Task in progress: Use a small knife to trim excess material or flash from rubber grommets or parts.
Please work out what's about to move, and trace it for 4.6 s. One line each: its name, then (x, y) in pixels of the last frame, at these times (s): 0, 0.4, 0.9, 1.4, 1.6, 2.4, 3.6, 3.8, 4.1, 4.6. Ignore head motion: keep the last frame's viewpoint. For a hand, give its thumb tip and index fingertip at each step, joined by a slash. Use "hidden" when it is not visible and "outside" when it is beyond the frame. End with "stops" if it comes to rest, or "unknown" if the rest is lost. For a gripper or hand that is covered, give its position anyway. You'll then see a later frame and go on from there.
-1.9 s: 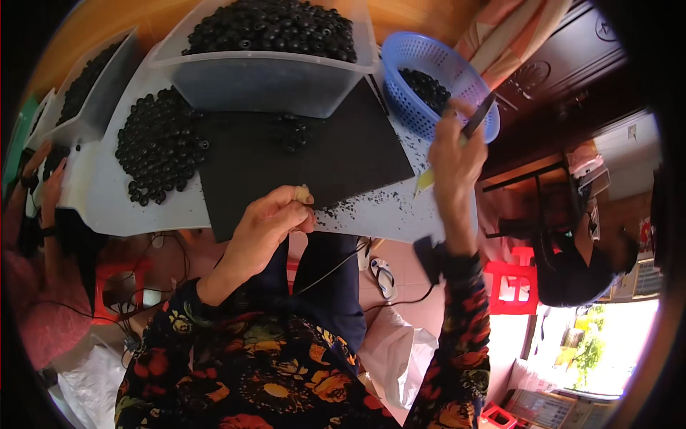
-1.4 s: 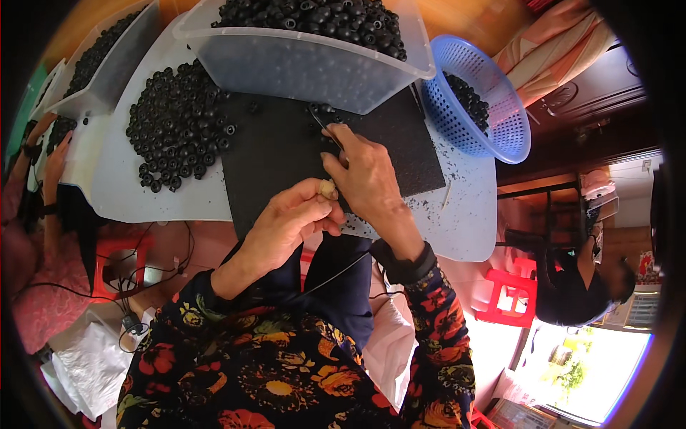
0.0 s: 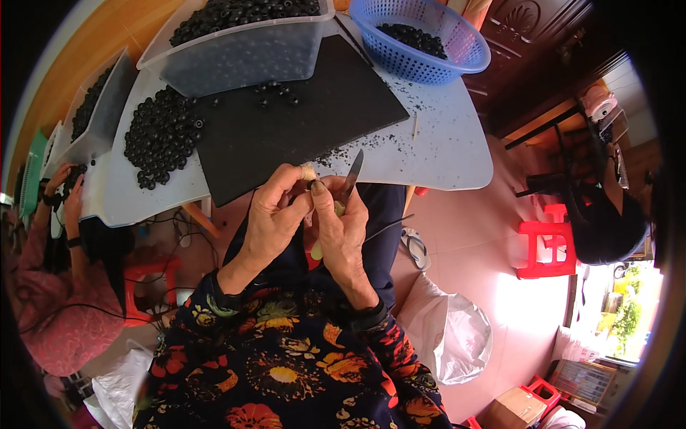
small knife with pale green handle: (342, 197) (347, 202) (332, 202) (326, 202) (326, 203) (366, 208) (327, 211) (327, 211) (320, 213) (362, 206)
black rubber grommet: (312, 184) (313, 188) (317, 186) (318, 186) (318, 186) (318, 193) (318, 193) (318, 193) (310, 196) (317, 200)
left hand: (312, 193)/(316, 176) (305, 196)/(313, 179) (310, 192)/(321, 175) (311, 195)/(322, 179) (311, 195)/(322, 179) (309, 204)/(321, 189) (308, 202)/(323, 190) (310, 202)/(324, 189) (301, 200)/(318, 197) (309, 207)/(322, 199)
right hand: (318, 187)/(315, 187) (329, 189)/(317, 188) (329, 205)/(332, 209) (321, 207)/(330, 206) (321, 209)/(329, 206) (344, 199)/(337, 203) (320, 214)/(329, 212) (321, 213)/(330, 211) (319, 213)/(328, 213) (342, 201)/(335, 212)

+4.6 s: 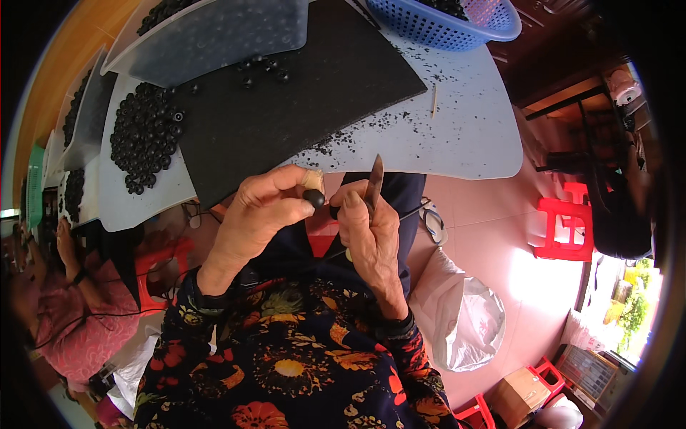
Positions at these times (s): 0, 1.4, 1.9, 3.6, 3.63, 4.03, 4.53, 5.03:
small knife with pale green handle: (370, 202) (428, 15) (305, 80) (327, 183) (328, 183) (327, 183) (363, 180) (359, 195)
black rubber grommet: hidden hidden (297, 88) (316, 167) (316, 167) (318, 169) (307, 197) (314, 194)
left hand: (305, 207)/(320, 197) (268, 134)/(280, 118) (265, 135)/(278, 119) (302, 173)/(321, 155) (303, 173)/(322, 155) (305, 175)/(326, 159) (303, 204)/(318, 193) (305, 201)/(321, 180)
right hand: (345, 197)/(338, 207) (390, 2)/outside (297, 94)/(308, 82) (323, 194)/(333, 182) (323, 194)/(333, 183) (323, 192)/(337, 185) (341, 179)/(337, 191) (329, 190)/(321, 199)

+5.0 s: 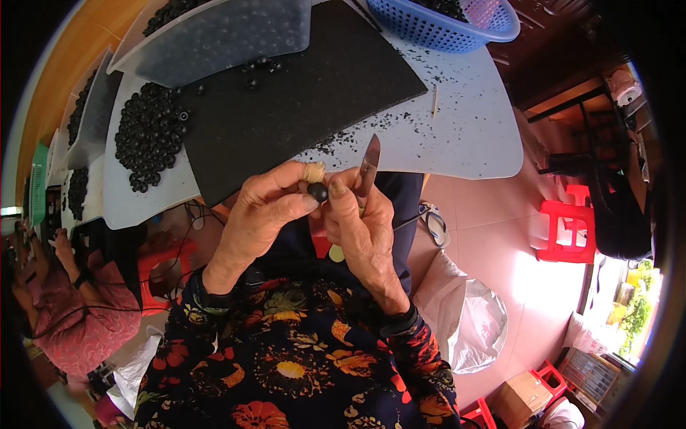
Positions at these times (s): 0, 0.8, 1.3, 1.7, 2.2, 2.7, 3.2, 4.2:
small knife with pale green handle: (361, 193) (323, 204) (328, 209) (355, 202) (369, 200) (484, 19) (281, 66) (371, 164)
black rubber grommet: (317, 192) (313, 189) (312, 204) (316, 195) (331, 192) hidden hidden hidden
black rubber grommet: hidden hidden hidden hidden hidden hidden (279, 72) (311, 157)
left hand: (309, 199)/(324, 179) (302, 195)/(319, 183) (306, 213)/(318, 202) (306, 204)/(318, 188) (317, 196)/(334, 189) (285, 146)/(298, 140) (280, 146)/(293, 129) (301, 159)/(313, 142)
right hand: (332, 188)/(324, 197) (319, 209)/(329, 209) (322, 206)/(329, 207) (331, 196)/(323, 208) (335, 193)/(332, 181) outside (286, 75)/(288, 63) (350, 166)/(341, 161)

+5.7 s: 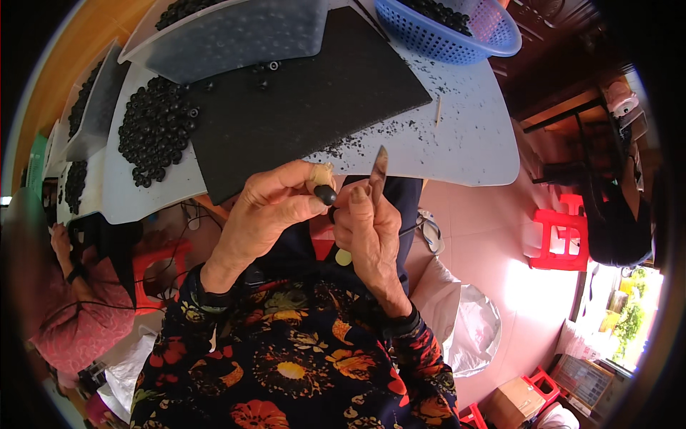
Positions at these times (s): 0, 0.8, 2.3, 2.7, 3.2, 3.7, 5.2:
small knife with pale green handle: (372, 196) (353, 185) (346, 165) (347, 185) (336, 189) (338, 189) (357, 208)
black rubber grommet: hidden hidden (307, 148) (323, 165) (331, 174) (332, 176) (321, 202)
left hand: (316, 205)/(327, 190) (311, 184)/(331, 176) (302, 156)/(314, 142) (319, 174)/(328, 153) (319, 185)/(331, 165) (321, 185)/(335, 168) (314, 213)/(326, 192)
right hand: (353, 195)/(335, 209) (318, 189)/(324, 170) (322, 171)/(324, 147) (341, 185)/(339, 179) (331, 197)/(342, 196) (334, 197)/(346, 197) (331, 202)/(327, 210)

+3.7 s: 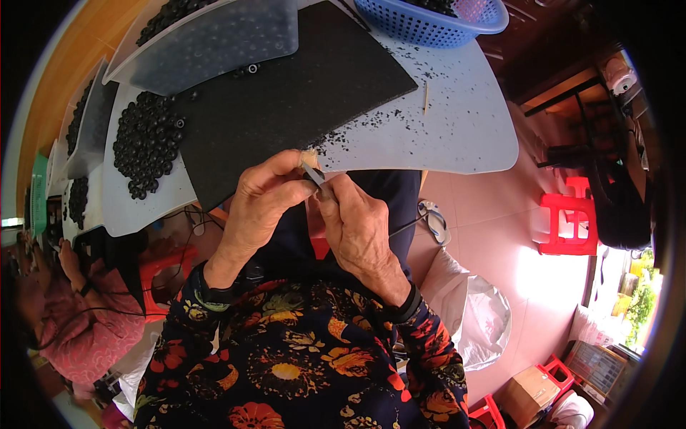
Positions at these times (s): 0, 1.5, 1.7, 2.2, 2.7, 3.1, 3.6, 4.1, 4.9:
small knife with pale green handle: (324, 188) (343, 207) (358, 198) (390, 135) (282, 77) (271, 85) (320, 145) (344, 171) (311, 190)
black rubber grommet: (315, 176) (306, 203) (310, 203) hidden hidden hidden hidden hidden hidden
black rubber grommet: (253, 69) (253, 69) (253, 69) (253, 69) (253, 69) (267, 92) (286, 149) (294, 170) (298, 176)
left hand: (305, 186)/(317, 167) (298, 214)/(310, 192) (300, 210)/(314, 192) (284, 177)/(299, 161) (248, 142)/(259, 132) (252, 144)/(264, 129) (279, 158)/(277, 146) (288, 176)/(297, 157) (291, 189)/(301, 167)
right hand: (320, 197)/(332, 195) (315, 202)/(313, 210) (332, 195)/(322, 207) (362, 113)/(353, 105) (279, 80)/(277, 69) (270, 94)/(272, 80) (293, 147)/(287, 149) (319, 166)/(314, 176) (309, 198)/(317, 190)

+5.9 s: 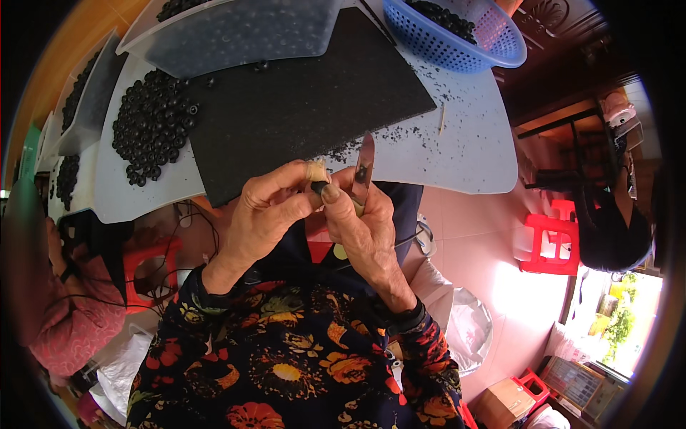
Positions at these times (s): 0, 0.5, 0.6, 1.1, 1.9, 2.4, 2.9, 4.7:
small knife with pale green handle: (358, 195) (376, 193) (350, 201) (439, 47) (306, 93) (322, 152) (352, 175) (326, 186)
black rubber grommet: (262, 65) (262, 65) (262, 65) (272, 78) (292, 102) (298, 147) (308, 159) (319, 170)
left hand: (312, 202)/(326, 179) (318, 190)/(334, 178) (313, 189)/(332, 175) (263, 144)/(276, 124) (270, 144)/(281, 127) (288, 151)/(296, 135) (302, 168)/(310, 145) (305, 185)/(319, 164)
right hand: (332, 188)/(326, 196) (337, 192)/(335, 178) (325, 194)/(325, 173) (409, 38)/(420, 21) (301, 103)/(303, 93) (312, 151)/(302, 130) (325, 163)/(319, 165) (321, 198)/(333, 193)

